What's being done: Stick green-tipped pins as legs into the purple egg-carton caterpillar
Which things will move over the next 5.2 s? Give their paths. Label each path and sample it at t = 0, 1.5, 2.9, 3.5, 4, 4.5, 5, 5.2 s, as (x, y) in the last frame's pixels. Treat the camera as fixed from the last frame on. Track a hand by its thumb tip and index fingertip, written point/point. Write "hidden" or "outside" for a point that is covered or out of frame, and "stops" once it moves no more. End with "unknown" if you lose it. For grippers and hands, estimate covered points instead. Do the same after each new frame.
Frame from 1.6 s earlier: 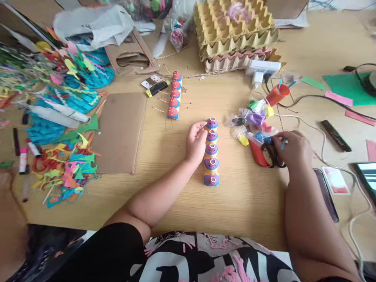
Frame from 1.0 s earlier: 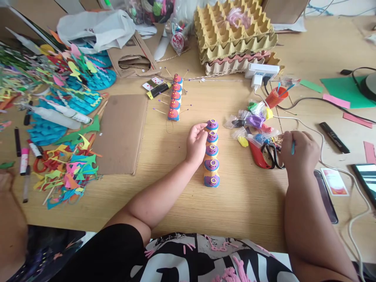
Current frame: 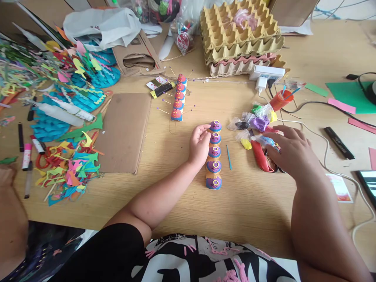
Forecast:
small bag of green clay: (257, 109) (258, 108) (281, 111) (250, 137) (252, 135) (242, 141) (239, 146) (239, 146)
left hand: (209, 132)/(208, 128) (209, 131)/(207, 127) (209, 132)/(207, 128) (209, 131)/(208, 127) (210, 130)/(208, 126) (225, 137)/(223, 135) stops
right hand: (267, 145)/(262, 136) (256, 111)/(256, 104) (290, 106)/(288, 105) (241, 140)/(247, 136) (245, 137)/(247, 136) (229, 138)/(232, 136) (227, 140)/(230, 140) (228, 139)/(230, 141)

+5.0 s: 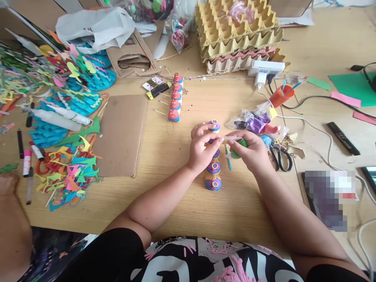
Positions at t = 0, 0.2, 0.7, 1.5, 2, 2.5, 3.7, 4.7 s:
small bag of green clay: (237, 146) (237, 146) (239, 146) (240, 145) (241, 144) (241, 144) (252, 143) (263, 130)
left hand: (222, 137)/(221, 138) (223, 138)/(222, 138) (224, 140)/(223, 139) (224, 140)/(223, 139) (225, 140)/(225, 141) (224, 140)/(223, 139) (214, 132)/(214, 127) (203, 127)/(201, 125)
right hand: (225, 140)/(228, 140) (226, 140)/(229, 141) (226, 142)/(230, 145) (227, 143)/(230, 143) (226, 143)/(230, 143) (227, 142)/(231, 143) (240, 134)/(244, 138) (256, 127)/(263, 111)

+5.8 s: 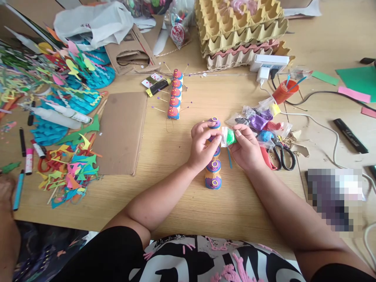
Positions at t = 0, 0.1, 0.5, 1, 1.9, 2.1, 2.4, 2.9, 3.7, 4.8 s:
left hand: (220, 135)/(221, 135) (220, 136)/(222, 135) (221, 137)/(223, 136) (223, 137)/(223, 136) (225, 141)/(224, 142) (223, 139)/(222, 140) (223, 141)/(224, 142) (225, 140)/(222, 143) (218, 135)/(217, 141) (219, 136)/(219, 134)
right hand: (235, 131)/(235, 129) (235, 131)/(234, 128) (236, 131)/(236, 128) (236, 131)/(236, 128) (238, 134)/(238, 127) (228, 142)/(232, 140) (219, 146)/(229, 148) (226, 142)/(226, 147) (219, 152)/(224, 128) (217, 146)/(222, 134)

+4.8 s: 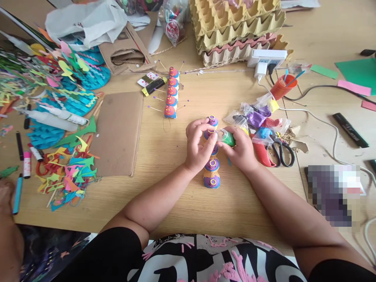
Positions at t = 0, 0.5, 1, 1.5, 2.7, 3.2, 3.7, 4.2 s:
left hand: (216, 134)/(216, 132) (221, 140)/(224, 134) (222, 139)/(221, 145) (203, 129)/(210, 131) (221, 135)/(219, 134) (218, 135)/(217, 135) (219, 137)/(220, 135) (219, 135)/(216, 133)
right hand: (214, 145)/(219, 132) (215, 141)/(220, 131) (215, 143)/(217, 138) (221, 136)/(223, 139) (221, 139)/(223, 129) (222, 138)/(221, 129) (226, 133)/(224, 134) (229, 134)/(221, 129)

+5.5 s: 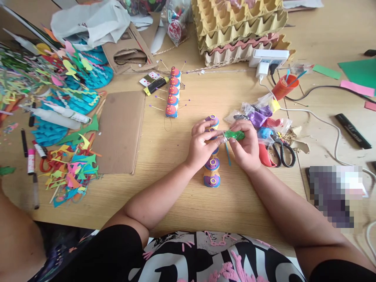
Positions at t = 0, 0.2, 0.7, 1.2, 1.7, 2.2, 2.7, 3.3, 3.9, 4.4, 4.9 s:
small bag of green clay: (233, 136) (233, 136) (233, 135) (232, 134) (231, 136) (229, 135) (230, 140) (228, 142) (227, 138) (230, 132) (229, 132)
left hand: (224, 137)/(223, 132) (224, 137)/(224, 133) (224, 137)/(223, 132) (224, 138)/(223, 130) (222, 137)/(223, 136) (221, 136)/(223, 130) (226, 142)/(226, 133) (224, 139)/(224, 137) (221, 136)/(222, 133) (206, 127)/(206, 124) (222, 139)/(214, 121)
right hand: (230, 138)/(232, 133) (229, 140)/(230, 135) (230, 133)/(230, 128) (229, 135)/(230, 129) (227, 137)/(228, 130) (231, 129)/(230, 129) (233, 128)/(232, 137) (230, 130)/(229, 139) (229, 130)/(231, 137) (236, 126)/(237, 131) (227, 133)/(233, 125)

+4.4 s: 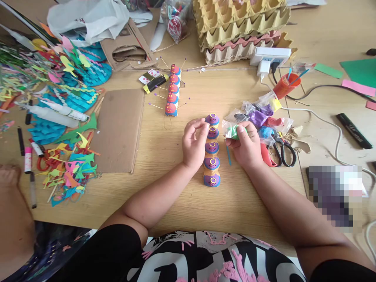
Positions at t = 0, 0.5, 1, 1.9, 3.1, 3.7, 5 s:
left hand: (206, 126)/(206, 123) (223, 138)/(215, 119) (222, 137)/(222, 125) (224, 137)/(219, 124) (226, 138)/(216, 121) (225, 136)/(214, 125) (223, 135)/(213, 124)
right hand: (237, 125)/(238, 130) (228, 132)/(233, 124) (220, 140)/(220, 126) (226, 136)/(228, 135) (232, 130)/(231, 131) (225, 134)/(226, 134) (229, 131)/(227, 133)

